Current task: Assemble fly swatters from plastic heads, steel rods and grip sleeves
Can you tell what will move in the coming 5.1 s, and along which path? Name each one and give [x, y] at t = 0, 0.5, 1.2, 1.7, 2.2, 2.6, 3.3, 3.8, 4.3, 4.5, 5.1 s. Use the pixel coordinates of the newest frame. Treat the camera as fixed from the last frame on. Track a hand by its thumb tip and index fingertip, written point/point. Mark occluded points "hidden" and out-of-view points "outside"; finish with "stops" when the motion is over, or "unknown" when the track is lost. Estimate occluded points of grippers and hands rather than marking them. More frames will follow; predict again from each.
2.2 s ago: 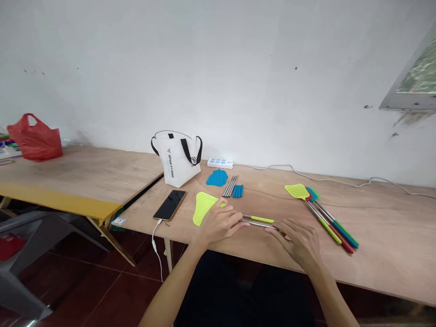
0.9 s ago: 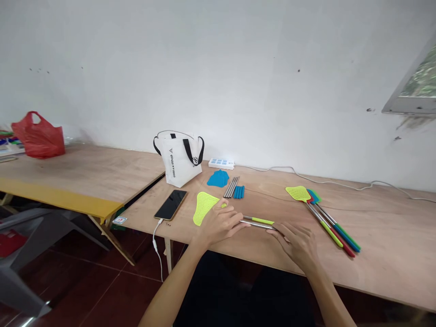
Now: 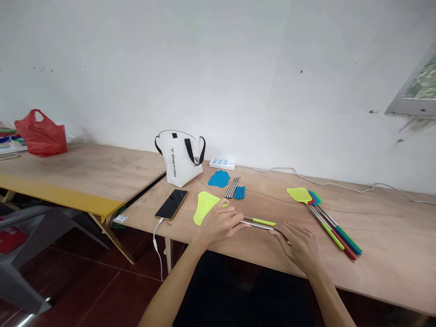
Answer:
yellow-green telescopic fly swatter: [249, 224] [263, 218] [267, 218] [267, 218] [266, 219] [266, 218] [264, 216] [262, 218] [254, 224] stops
left hand: [249, 222]/[238, 224] [233, 212]/[223, 213] [235, 213]/[226, 213] [236, 212]/[227, 213] [235, 212]/[227, 213] [235, 212]/[227, 213] [229, 209]/[218, 211] [230, 210]/[218, 214] [254, 224]/[243, 225] [256, 226]/[244, 226] [257, 226]/[246, 227]
right hand: [273, 231]/[273, 232] [317, 226]/[317, 226] unknown

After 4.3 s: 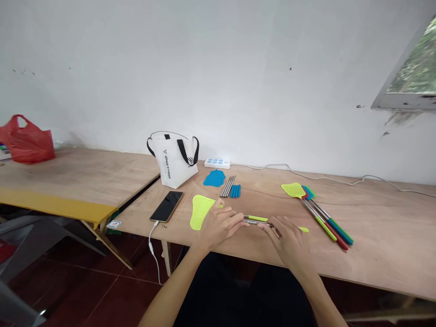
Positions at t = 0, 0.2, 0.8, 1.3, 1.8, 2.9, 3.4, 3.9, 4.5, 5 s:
yellow-green telescopic fly swatter: [249, 222] [252, 223] [252, 223] [245, 222] [248, 222] [271, 220] [290, 224] [292, 223] [262, 224] [251, 224]
left hand: [249, 221]/[238, 223] [251, 223]/[240, 224] [252, 224]/[241, 225] [247, 224]/[234, 225] [250, 224]/[237, 226] [241, 218]/[229, 221] [235, 218]/[224, 220] [239, 216]/[227, 221] [254, 225]/[244, 229] [254, 227]/[240, 228]
right hand: [263, 224]/[269, 233] [264, 225]/[271, 232] [261, 224]/[269, 234] [256, 226]/[265, 234] [262, 225]/[270, 236] [320, 219]/[323, 229] unknown

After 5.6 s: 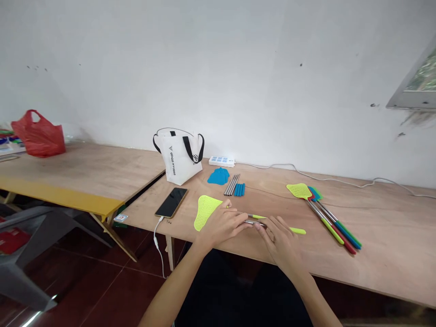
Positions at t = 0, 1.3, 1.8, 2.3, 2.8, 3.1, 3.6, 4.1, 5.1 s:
yellow-green telescopic fly swatter: [250, 223] [278, 213] [285, 216] [290, 217] [278, 222] [272, 222] [262, 225] [253, 224] [248, 225]
left hand: [254, 225]/[240, 225] [233, 204]/[229, 208] [233, 208]/[227, 210] [231, 212]/[226, 214] [238, 214]/[230, 215] [246, 217]/[237, 220] [262, 224]/[252, 228] [256, 226]/[244, 225] [232, 224]/[231, 226]
right hand: [257, 226]/[258, 227] [327, 222]/[326, 223] [335, 224]/[334, 224] [337, 223]/[337, 225] [329, 229]/[332, 235] [305, 227]/[306, 234] [272, 225]/[270, 230] [262, 228]/[258, 225] [274, 231]/[273, 233]

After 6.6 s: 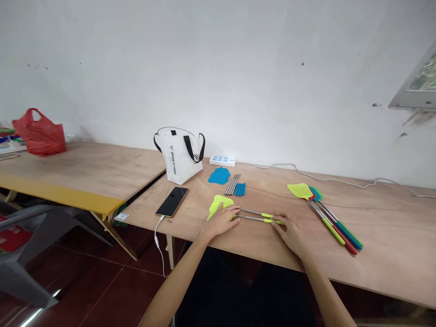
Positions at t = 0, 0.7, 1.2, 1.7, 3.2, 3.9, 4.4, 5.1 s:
left hand: [240, 219]/[243, 213] [238, 213]/[242, 214] [238, 214]/[241, 215] [239, 215]/[239, 215] [221, 205]/[220, 199] stops

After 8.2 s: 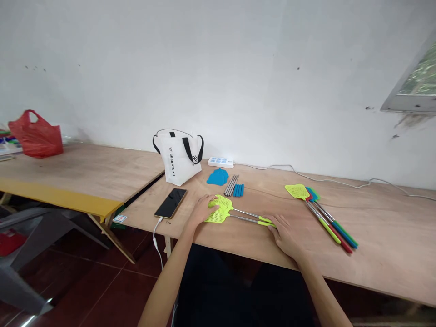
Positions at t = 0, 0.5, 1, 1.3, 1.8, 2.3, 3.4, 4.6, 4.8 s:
yellow-green telescopic fly swatter: [242, 219] [244, 221] [245, 220] [246, 222] [247, 222] [246, 218] [305, 208] [309, 209] [312, 208]
yellow-green telescopic fly swatter: [244, 213] [245, 214] [246, 217] [247, 219] [247, 220] [246, 216] [308, 207] [312, 208] [315, 207]
left hand: [218, 205]/[218, 199] [221, 208]/[220, 201] [223, 209]/[222, 202] [223, 210]/[220, 201] [224, 212]/[219, 206] [225, 204]/[219, 197] [223, 211]/[223, 207] stops
right hand: [270, 226]/[261, 218] [265, 226]/[261, 221] [265, 226]/[261, 218] [265, 226]/[262, 224] [267, 225]/[265, 224] [267, 226]/[260, 221] [312, 224]/[311, 216] [317, 221]/[321, 215] [319, 221]/[322, 216]

